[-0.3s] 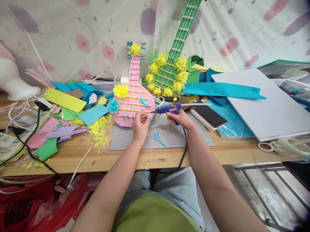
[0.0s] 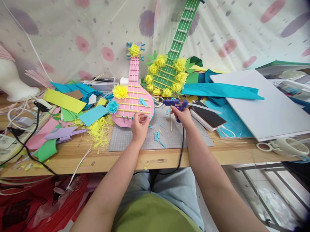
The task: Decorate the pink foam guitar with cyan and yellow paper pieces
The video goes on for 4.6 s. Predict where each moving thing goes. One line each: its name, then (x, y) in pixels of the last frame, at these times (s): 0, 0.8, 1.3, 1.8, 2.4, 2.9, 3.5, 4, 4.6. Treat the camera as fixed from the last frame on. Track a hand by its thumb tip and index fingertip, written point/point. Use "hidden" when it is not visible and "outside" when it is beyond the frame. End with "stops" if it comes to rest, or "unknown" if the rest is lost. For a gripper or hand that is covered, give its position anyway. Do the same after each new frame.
blue hot glue gun: (176, 103) (169, 109) stops
small cyan paper leaf: (150, 116) hidden hidden (141, 115) (135, 111) (133, 107) (121, 107) hidden hidden
left hand: (150, 117)/(144, 115) (148, 119)/(143, 102) (146, 121)/(147, 103) (141, 116)/(134, 94) (119, 103)/(120, 94) (121, 110)/(123, 109) (115, 107)/(118, 109) stops
right hand: (171, 106)/(173, 113) (168, 121)/(176, 121) (147, 121)/(145, 114) (142, 116)/(143, 113) (138, 110)/(138, 110) (136, 106)/(135, 107) (125, 107)/(124, 106) (121, 105)/(123, 105) (120, 105)/(121, 105)

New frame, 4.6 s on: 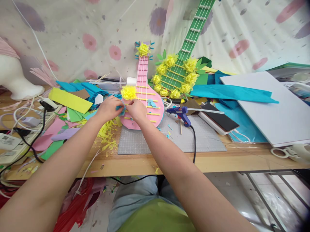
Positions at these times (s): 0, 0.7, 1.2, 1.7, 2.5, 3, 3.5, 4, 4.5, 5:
blue hot glue gun: (180, 111) (180, 111) (180, 111) (180, 111) (180, 111) (180, 111) (180, 111) (187, 109) (183, 117) (183, 117)
small cyan paper leaf: hidden hidden hidden hidden (154, 106) (156, 115) (160, 118) stops
left hand: (122, 108)/(125, 109) (122, 108)/(124, 110) (122, 108)/(124, 109) (120, 105)/(123, 104) (140, 110)/(139, 103) (159, 118)/(157, 108) (159, 120)/(156, 114) stops

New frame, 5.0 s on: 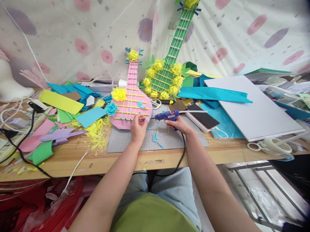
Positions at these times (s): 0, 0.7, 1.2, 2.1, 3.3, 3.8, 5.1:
blue hot glue gun: (168, 116) (168, 115) (168, 116) (174, 110) (168, 110) stops
small cyan paper leaf: (148, 119) (149, 119) (149, 119) (148, 118) hidden (141, 118) (129, 106)
left hand: (147, 119)/(144, 116) (147, 120)/(144, 117) (147, 120)/(144, 117) (147, 118)/(144, 116) (147, 119)/(147, 97) (141, 118)/(141, 97) (118, 105)/(119, 103)
right hand: (165, 122)/(168, 124) (165, 121)/(169, 124) (165, 122)/(169, 123) (168, 113)/(171, 116) (156, 115)/(161, 112) (143, 118)/(147, 114) (132, 105)/(132, 105)

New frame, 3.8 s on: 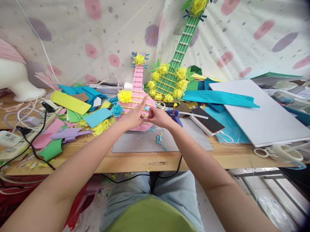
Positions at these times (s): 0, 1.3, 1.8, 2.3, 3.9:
small cyan paper leaf: (145, 119) (134, 108) (131, 106) hidden hidden
left hand: (145, 119)/(147, 100) (124, 107)/(125, 105) (122, 109)/(124, 108) (119, 109)/(120, 109) (118, 111)/(120, 111)
right hand: (148, 120)/(151, 116) (137, 106)/(137, 107) (135, 107)/(134, 105) (127, 106)/(126, 106) (121, 108)/(123, 106)

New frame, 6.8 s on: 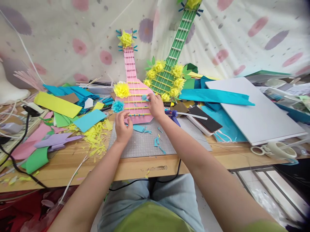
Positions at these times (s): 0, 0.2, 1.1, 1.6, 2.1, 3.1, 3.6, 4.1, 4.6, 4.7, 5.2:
small cyan paper leaf: (147, 99) (147, 98) (142, 123) (143, 124) (143, 123) (141, 122) (141, 122) (129, 124) (119, 128) (119, 128) (118, 130)
left hand: (129, 118)/(130, 113) (129, 120)/(130, 114) (144, 123)/(142, 124) (146, 125)/(143, 124) (144, 124)/(141, 123) (144, 123)/(141, 122) (143, 123)/(141, 121) (129, 125)/(127, 123) (117, 130)/(118, 125) (118, 130)/(116, 125) (147, 124)/(144, 122)
right hand: (152, 102)/(146, 96) (151, 104)/(148, 98) (143, 123)/(146, 116) (144, 123)/(146, 118) (144, 122)/(144, 121) (143, 123)/(145, 121) (143, 123)/(145, 121) stops

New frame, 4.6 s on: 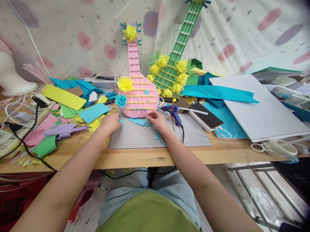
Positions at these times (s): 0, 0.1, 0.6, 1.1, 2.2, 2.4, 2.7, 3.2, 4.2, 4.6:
blue hot glue gun: (171, 110) (171, 110) (171, 110) (171, 110) (172, 110) (159, 116) stops
small cyan paper leaf: (146, 117) (146, 117) (147, 116) (140, 115) stops
left hand: (120, 124)/(120, 119) (120, 123)/(119, 118) (148, 118)/(146, 116) (142, 115)/(138, 115) stops
right hand: (146, 117)/(148, 116) (146, 117)/(149, 115) (147, 115)/(149, 114) (156, 114)/(156, 115) (165, 114)/(164, 117) (155, 121)/(156, 120) stops

